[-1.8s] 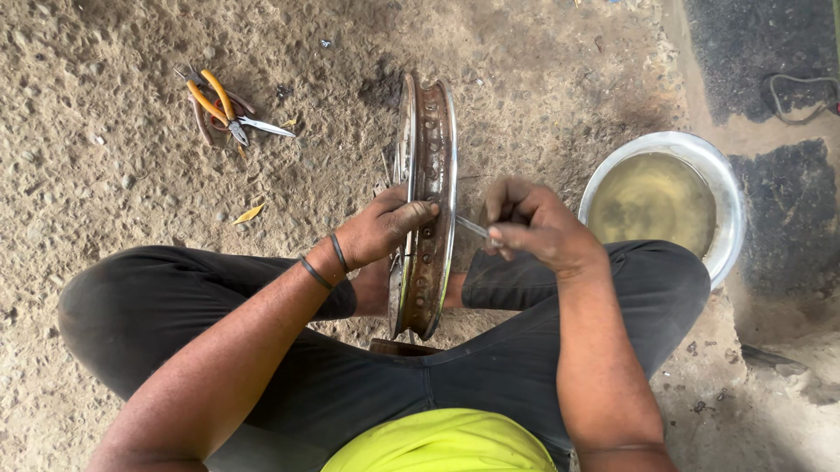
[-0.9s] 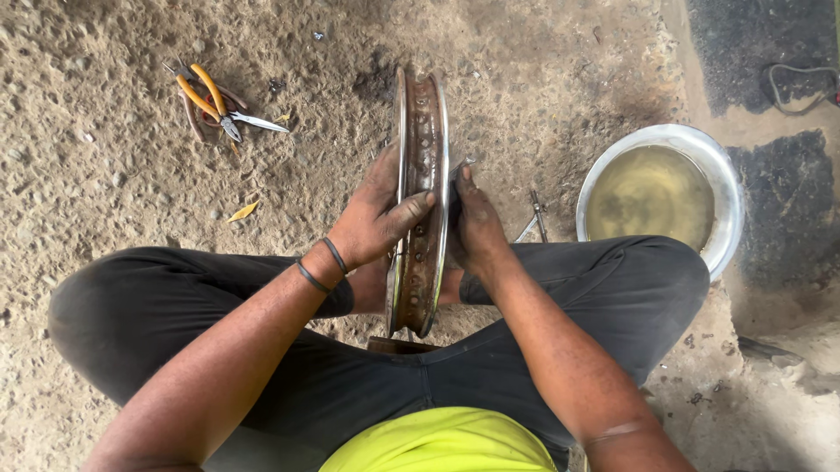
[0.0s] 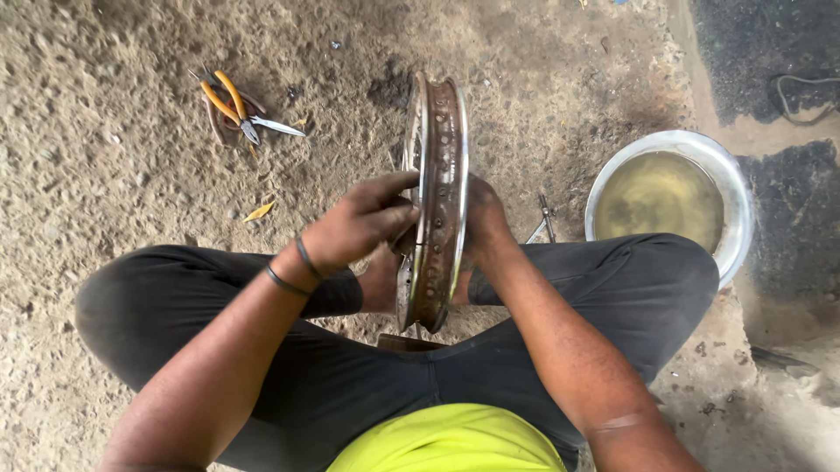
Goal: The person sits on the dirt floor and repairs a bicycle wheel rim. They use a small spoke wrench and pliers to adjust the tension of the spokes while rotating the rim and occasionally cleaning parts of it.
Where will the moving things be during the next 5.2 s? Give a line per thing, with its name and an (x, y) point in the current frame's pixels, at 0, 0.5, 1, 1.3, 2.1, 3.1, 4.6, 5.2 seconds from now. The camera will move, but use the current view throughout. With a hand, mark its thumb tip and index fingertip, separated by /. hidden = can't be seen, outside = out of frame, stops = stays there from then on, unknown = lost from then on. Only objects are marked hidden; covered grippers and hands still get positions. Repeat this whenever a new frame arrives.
rusty metal wheel rim: (437, 203) (436, 206) (435, 202) (433, 202) (434, 201) (444, 204) (424, 218) (432, 208)
small metal spoke wrench: hidden (484, 178) (481, 196) (480, 226) (494, 190) hidden hidden hidden
left hand: (409, 207)/(423, 173) (405, 175)/(407, 154) (438, 188)/(410, 136) (444, 198)/(447, 203) (443, 200)/(447, 205) (466, 213)/(446, 145) (410, 141)/(417, 111) (433, 177)/(422, 165)
right hand: (463, 173)/(446, 176) (495, 185)/(482, 184) (482, 200)/(469, 181) (468, 207)/(463, 195) (489, 185)/(489, 185) (454, 179)/(446, 177) (518, 170)/(511, 181) (472, 214)/(453, 192)

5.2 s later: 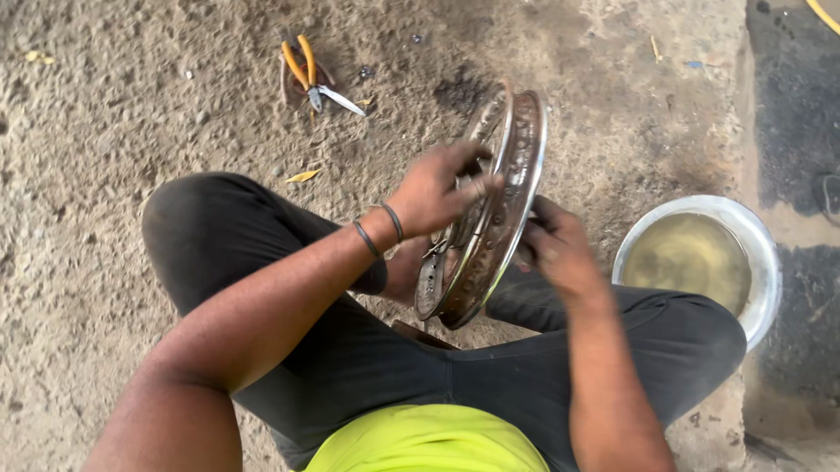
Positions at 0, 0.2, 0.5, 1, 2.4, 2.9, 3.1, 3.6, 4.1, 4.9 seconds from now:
small metal spoke wrench: hidden hidden (534, 217) hidden (555, 191) hidden hidden hidden hidden (606, 202)
left hand: (501, 177)/(488, 164) (519, 215)/(500, 203) (513, 211)/(506, 214) (505, 216)/(512, 214) (507, 218)/(508, 211) (513, 206)/(497, 136) (510, 200)/(510, 154) (464, 237)/(475, 172) (449, 202)/(459, 204) (497, 187)/(499, 165)
right hand: (523, 223)/(509, 198) (517, 217)/(506, 208) (540, 216)/(545, 214) (522, 243)/(527, 236) (556, 199)/(551, 191) (523, 179)/(496, 184) (508, 175)/(501, 179) (501, 190)/(493, 191) (551, 179)/(541, 193) (614, 200)/(594, 184)

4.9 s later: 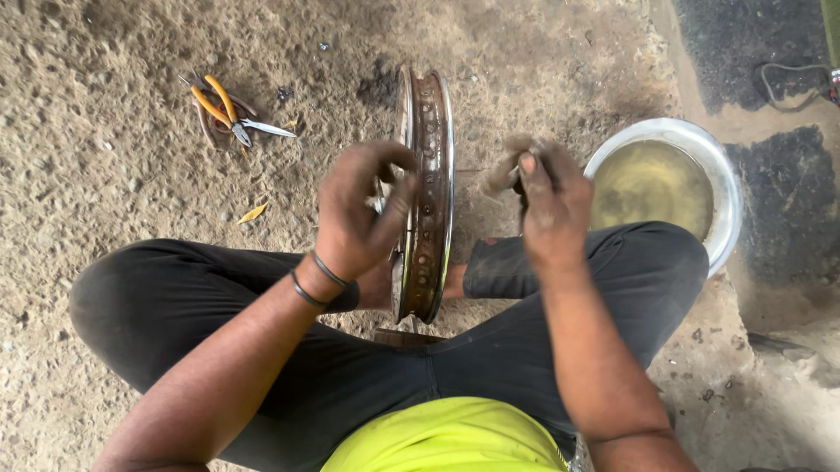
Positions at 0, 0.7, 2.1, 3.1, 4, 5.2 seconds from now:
small metal spoke wrench: (522, 164) (463, 192) hidden hidden hidden hidden
left hand: (413, 180)/(408, 158) (434, 193)/(436, 200) (405, 204)/(415, 200) (431, 188)/(405, 149) (431, 186)/(430, 197) (444, 188)/(412, 137)
right hand: (527, 161)/(508, 150) (465, 192)/(470, 186) (448, 169)/(433, 169) (456, 207)/(442, 187) (464, 212)/(451, 194) (438, 167)/(439, 169)

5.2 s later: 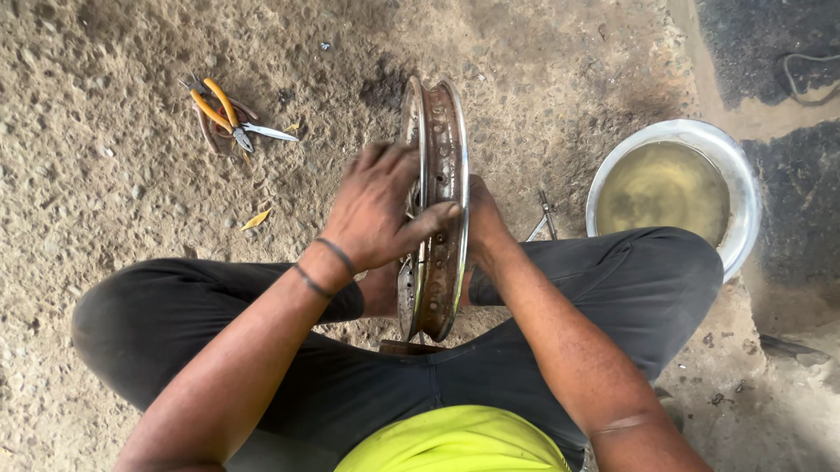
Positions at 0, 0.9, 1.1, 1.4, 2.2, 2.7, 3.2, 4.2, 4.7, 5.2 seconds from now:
small metal spoke wrench: hidden (488, 198) (514, 183) (461, 211) (467, 201) (471, 195) (475, 168) hidden hidden (500, 203)
left hand: (450, 208)/(416, 152) (438, 234)/(444, 228) (423, 206)/(421, 194) (397, 185)/(398, 184) (437, 195)/(433, 202) (436, 202)/(436, 211) (437, 205)/(447, 211) (418, 241)/(406, 238) (355, 183)/(352, 191) (462, 243)/(468, 216)
right hand: (443, 178)/(444, 179) (493, 221)/(474, 213) (513, 190)/(495, 190) (449, 219)/(434, 210) (452, 209)/(438, 201) (462, 212)/(455, 202) (476, 169)/(469, 167) (442, 192)/(433, 193) (486, 169)/(482, 182) (502, 215)/(498, 210)

